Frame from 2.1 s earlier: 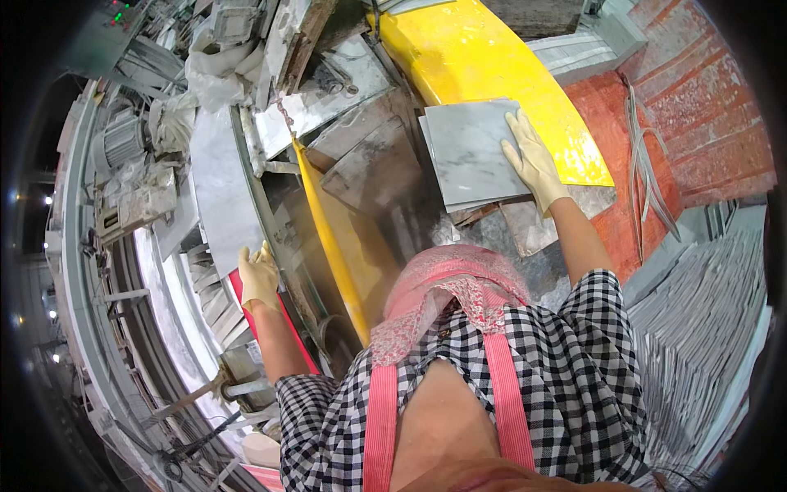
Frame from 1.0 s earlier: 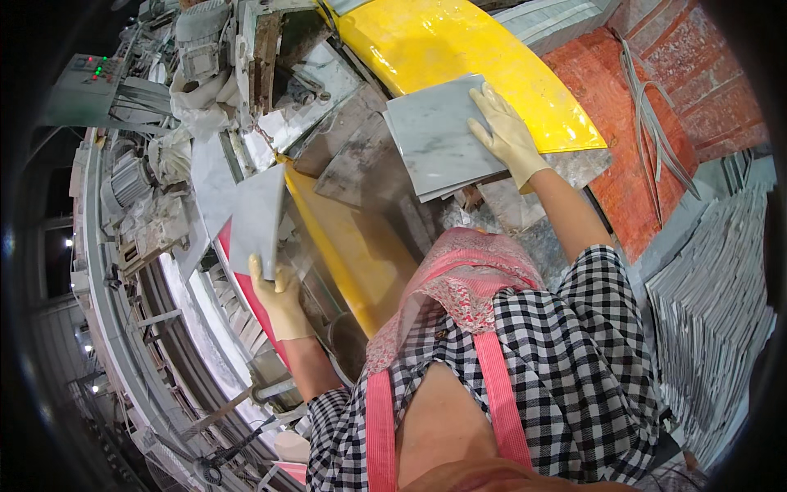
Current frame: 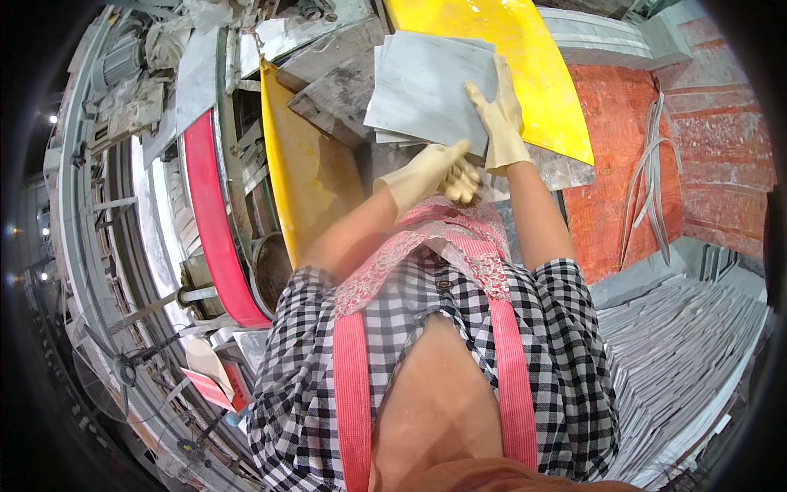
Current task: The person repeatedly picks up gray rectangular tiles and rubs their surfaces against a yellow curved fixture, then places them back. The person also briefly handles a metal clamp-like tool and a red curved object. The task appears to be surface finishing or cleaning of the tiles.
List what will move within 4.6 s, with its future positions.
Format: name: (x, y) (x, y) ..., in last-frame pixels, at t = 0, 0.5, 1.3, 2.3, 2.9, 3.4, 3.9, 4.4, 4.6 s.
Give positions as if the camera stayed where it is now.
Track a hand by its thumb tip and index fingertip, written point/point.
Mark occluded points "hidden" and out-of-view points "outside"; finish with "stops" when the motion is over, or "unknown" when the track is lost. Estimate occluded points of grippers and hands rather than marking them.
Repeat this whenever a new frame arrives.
stack of gray marble tiles: (433, 93) (439, 94) (452, 87) (438, 94) (457, 101) (477, 107) (493, 109) (456, 63) (455, 64)
gray marble tile: (437, 89) (440, 89) (454, 82) (440, 89) (462, 97) (482, 103) (496, 108) hidden hidden
gray marble tile: (195, 93) (195, 93) (195, 93) (195, 93) (195, 93) (175, 108) (170, 100) (433, 75) (445, 74)
left hand: (471, 145)/(472, 177) (400, 108)/(371, 89) (414, 127)/(400, 97) (401, 94)/(409, 95) (205, 137)/(214, 138) (200, 141)/(214, 144) (205, 124)/(220, 119) (432, 90)/(441, 93) (459, 93)/(466, 96)
right hand: (470, 82)/(497, 57) (475, 84)/(502, 58) (494, 74)/(520, 62) (477, 83)/(501, 65) (504, 90)/(511, 68) (522, 95)/(531, 75) (540, 102)/(547, 80) (515, 51)/(517, 35) (519, 54)/(527, 40)

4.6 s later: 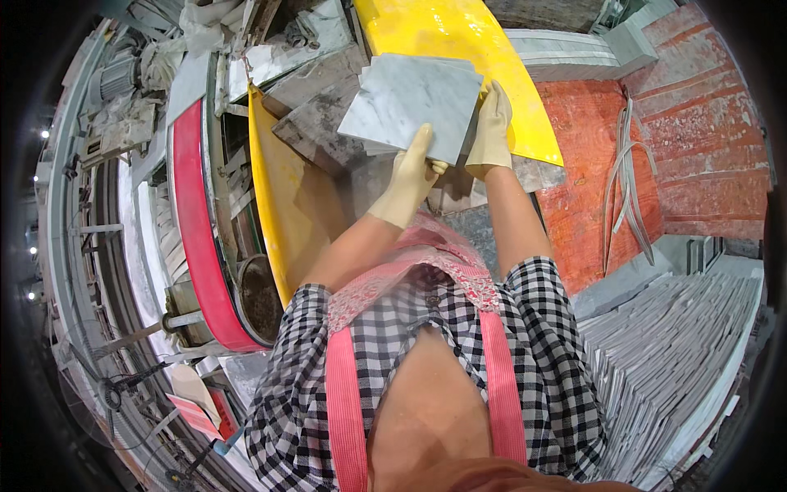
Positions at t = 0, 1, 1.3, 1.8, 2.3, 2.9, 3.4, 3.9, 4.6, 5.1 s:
stack of gray marble tiles: (424, 101) (428, 122) (430, 120) (422, 107) (435, 14) outside outside outside outside outside
gray marble tile: (412, 108) (423, 115) (419, 104) (407, 85) outside outside outside outside outside hidden
left hand: (426, 126)/(433, 130) (400, 110)/(396, 119) (402, 119)/(397, 123) (395, 103)/(387, 115) (408, 14)/(398, 26) outside (404, 1)/outside outside (343, 67)/(350, 56) (235, 204)/(213, 200)
right hand: (482, 89)/(491, 75) (461, 123)/(497, 101) (464, 118)/(491, 113) (458, 102)/(473, 107) (462, 3)/(476, 20) outside outside outside (491, 124)/(501, 104) (473, 130)/(477, 112)

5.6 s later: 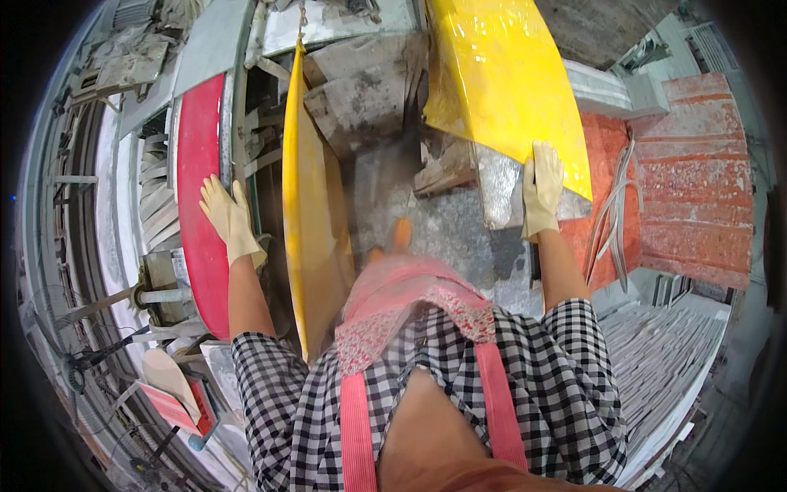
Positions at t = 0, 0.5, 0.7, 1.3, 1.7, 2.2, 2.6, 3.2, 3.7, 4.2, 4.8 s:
left hand: (234, 182)/(211, 176) (238, 174)/(217, 169) (239, 173)/(218, 168) stops

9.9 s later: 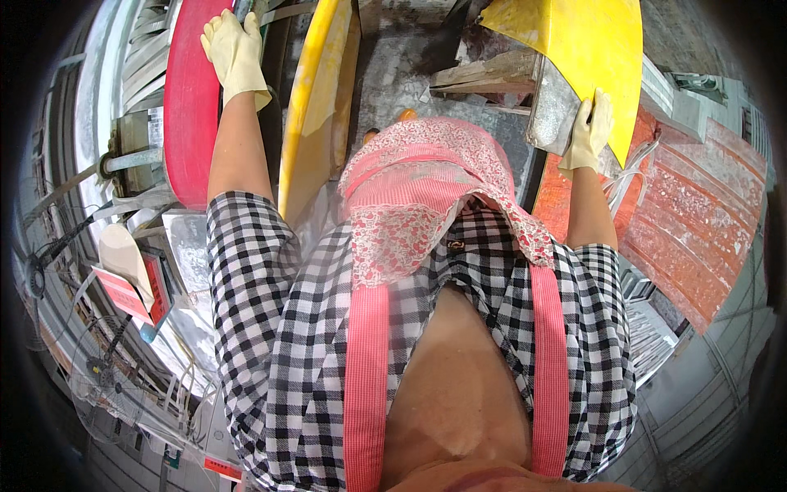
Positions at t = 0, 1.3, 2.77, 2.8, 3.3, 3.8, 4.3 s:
yellow plastic sheet: (587, 49) (587, 49) (546, 42) (546, 39) (574, 29) stops
left hand: (252, 14)/(227, 12) (249, 14)/(226, 14) (434, 14)/(441, 14) (430, 12)/(436, 12) outside outside outside
right hand: (585, 100)/(597, 90) (584, 99)/(596, 89) (567, 119)/(582, 102) (567, 118)/(582, 100) stops

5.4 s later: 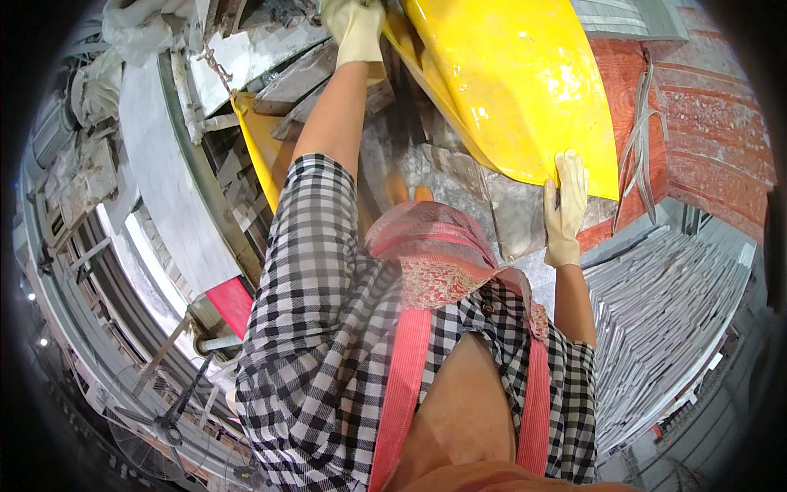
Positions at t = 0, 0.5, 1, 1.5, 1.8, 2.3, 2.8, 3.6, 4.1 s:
yellow plastic sheet: (510, 84) (517, 83) (517, 84) (506, 82) (506, 82) (530, 104) (540, 100) (513, 105) (513, 105)
left hand: (362, 0)/outside (375, 7)/(347, 2) (372, 4)/outside (375, 13)/(366, 8) (368, 3)/(365, 4) (370, 6)/(356, 6) (375, 12)/(358, 1) (311, 176)/(311, 161) (369, 87)/(372, 95)
right hand: (552, 179)/(559, 157) (553, 181)/(560, 157) (553, 183)/(561, 160) (549, 185)/(556, 162) (550, 185)/(558, 162) (564, 190)/(573, 170) (571, 195)/(575, 174) (527, 162)/(538, 140) (485, 164)/(491, 133)

